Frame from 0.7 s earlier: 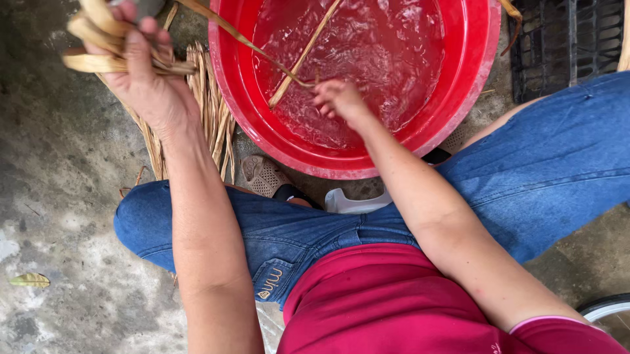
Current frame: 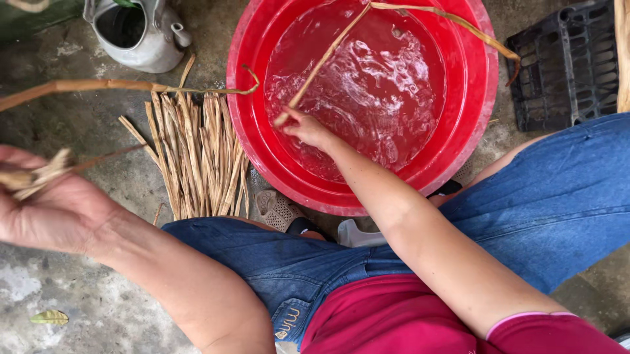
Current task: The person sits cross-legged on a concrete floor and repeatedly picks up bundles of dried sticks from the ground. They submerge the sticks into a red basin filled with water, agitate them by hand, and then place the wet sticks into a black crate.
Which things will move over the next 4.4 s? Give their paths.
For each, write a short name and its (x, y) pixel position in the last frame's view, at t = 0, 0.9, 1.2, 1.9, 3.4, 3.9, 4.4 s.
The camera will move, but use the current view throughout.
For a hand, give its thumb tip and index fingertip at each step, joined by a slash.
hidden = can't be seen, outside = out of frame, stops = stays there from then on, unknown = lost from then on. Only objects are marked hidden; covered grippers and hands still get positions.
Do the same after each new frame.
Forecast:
bunch of dried tan stalks: hidden (265, 74) (269, 88) (261, 122) (229, 106) (283, 95) (344, 118)
single long bent dried stalk: (362, 14) (359, 13) (346, 40) (356, 77) (340, 104) hidden hidden
right hand: (284, 128)/(283, 106) (309, 110)/(306, 116) (312, 113)/(308, 125) (328, 89)/(315, 108) (399, 67)/(384, 77) (279, 122)/(275, 117) (404, 59)/(397, 58)

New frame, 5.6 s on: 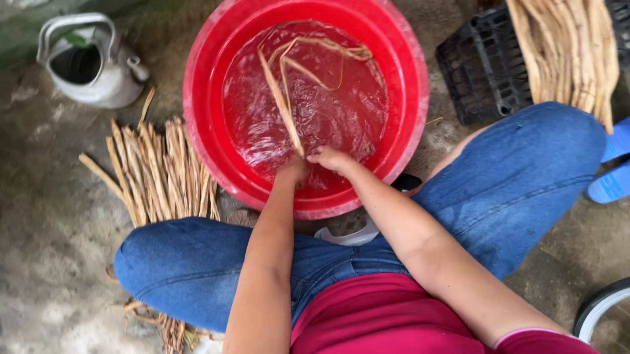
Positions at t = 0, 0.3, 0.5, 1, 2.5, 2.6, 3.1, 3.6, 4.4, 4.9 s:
bunch of dried tan stalks: (282, 93) (291, 89) (290, 94) (250, 96) (294, 137) (289, 128) (278, 105) (277, 140) (322, 139) (246, 104)
left hand: (306, 170)/(299, 155) (318, 142)/(318, 146) (312, 153)/(312, 159) (239, 171)/(245, 160) (248, 171)/(259, 186) (228, 169)/(242, 184) (308, 164)/(308, 177) (202, 188)/(218, 199) (300, 187)/(303, 201) (199, 166)/(217, 171)
right hand: (302, 152)/(305, 147) (290, 134)/(292, 135) (288, 123)/(286, 127) (329, 78)/(312, 90) (352, 87)/(345, 90) (359, 80)/(344, 89) (279, 122)/(277, 123) (367, 83)/(356, 81) (324, 103)/(316, 104) (344, 81)/(333, 94)

